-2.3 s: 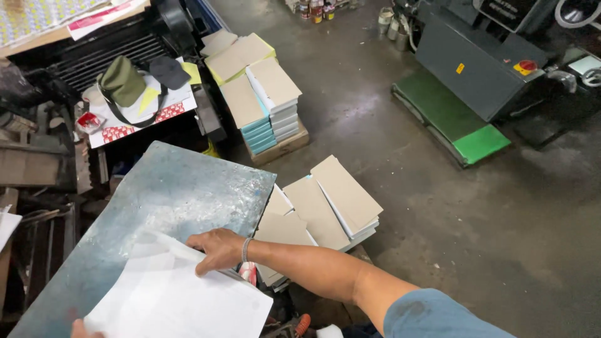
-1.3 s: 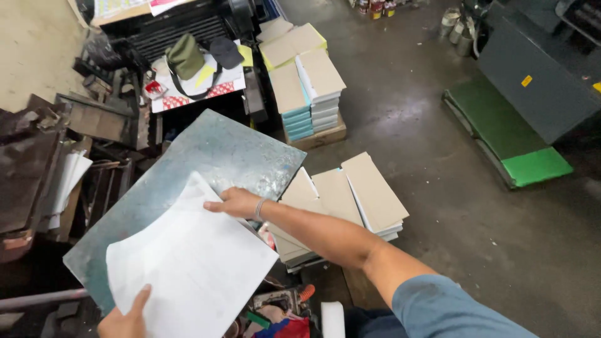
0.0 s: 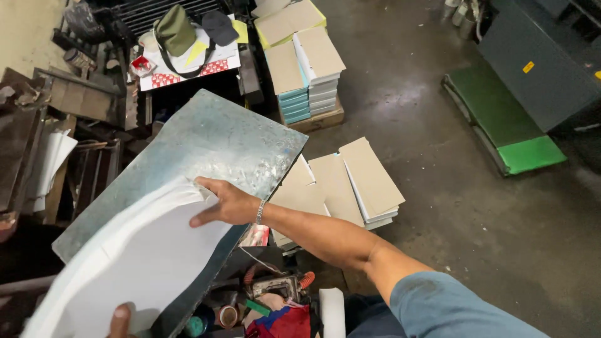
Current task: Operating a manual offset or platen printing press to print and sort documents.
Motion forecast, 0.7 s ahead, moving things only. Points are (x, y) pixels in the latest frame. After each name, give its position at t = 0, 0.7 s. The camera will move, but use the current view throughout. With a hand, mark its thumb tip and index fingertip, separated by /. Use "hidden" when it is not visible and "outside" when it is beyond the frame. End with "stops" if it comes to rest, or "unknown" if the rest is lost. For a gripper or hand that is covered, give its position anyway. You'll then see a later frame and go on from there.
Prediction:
right hand: (195, 224)/(187, 188) (206, 216)/(194, 193)

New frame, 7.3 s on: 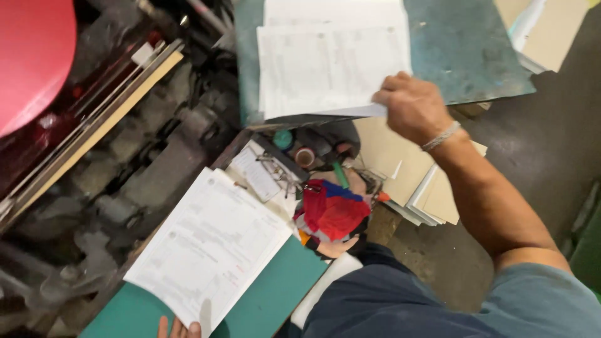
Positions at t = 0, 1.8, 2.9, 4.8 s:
white printed form sheet: hidden hidden (150, 175) (220, 239)
white printed form sheet: hidden hidden (184, 131) (149, 164)
left hand: (183, 327)/(166, 321) (196, 225)/(162, 207) (167, 208)/(146, 199) (167, 190)/(120, 185)
right hand: (392, 104)/(378, 103) (382, 106)/(386, 86) (223, 132)/(220, 140) unknown

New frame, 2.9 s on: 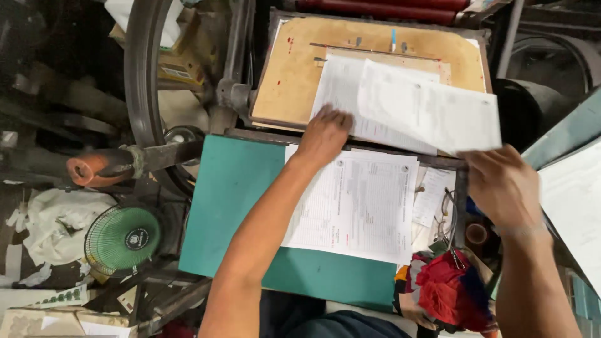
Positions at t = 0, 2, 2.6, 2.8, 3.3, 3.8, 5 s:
white printed form sheet: (362, 103) (351, 202) hidden hidden hidden hidden hidden
white printed form sheet: (429, 111) (372, 97) (344, 200) (349, 204) (349, 204) (349, 204) hidden
white printed form sheet: hidden hidden (376, 81) (350, 207) stops
white printed form sheet: hidden hidden hidden hidden outside (571, 183) hidden
left hand: (347, 138)/(345, 116) (367, 131)/(352, 91) (292, 232)/(302, 219) (312, 254)/(299, 231) (309, 223)/(283, 192) (338, 172)/(329, 149) (303, 224)/(269, 192)

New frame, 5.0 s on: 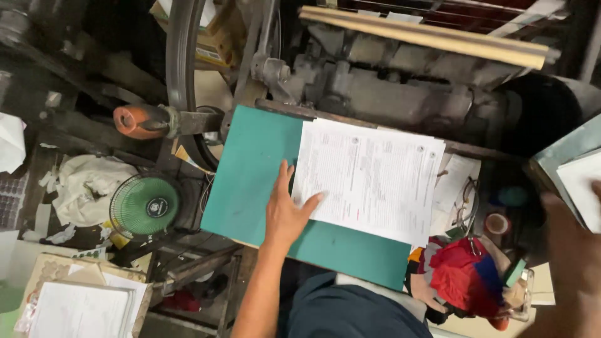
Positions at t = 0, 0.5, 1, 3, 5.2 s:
white printed form sheet: hidden hidden (534, 133) (398, 51) (398, 51)
white printed form sheet: hidden hidden hidden (515, 131) (397, 73)
left hand: (319, 197)/(287, 164) (252, 160)/(231, 142) (391, 118)/(383, 86) (413, 118)/(403, 81) (394, 112)/(382, 72)

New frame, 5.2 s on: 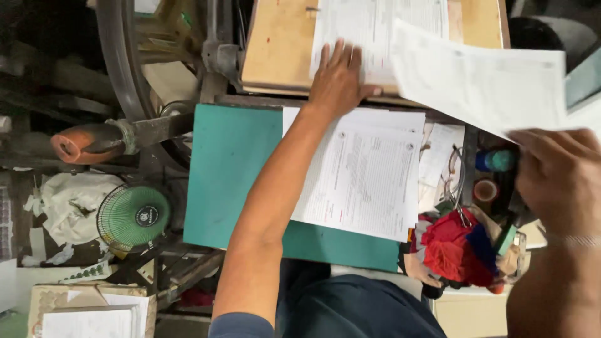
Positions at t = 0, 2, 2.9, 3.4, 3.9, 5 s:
white printed form sheet: (376, 38) (360, 153) hidden hidden hidden hidden
white printed form sheet: (481, 84) (388, 35) (343, 167) (343, 167) (343, 167) hidden
white printed form sheet: hidden (523, 88) hidden hidden (375, 31) (375, 31)
left hand: (376, 87)/(357, 42) (372, 67)/(350, 17) (286, 204)/(258, 180) (292, 179)/(262, 146) (347, 97)/(336, 62) (257, 191)/(220, 169)
right hand: (519, 132)/(505, 130) (566, 163)/(557, 155) (441, 111)/(455, 91) unknown

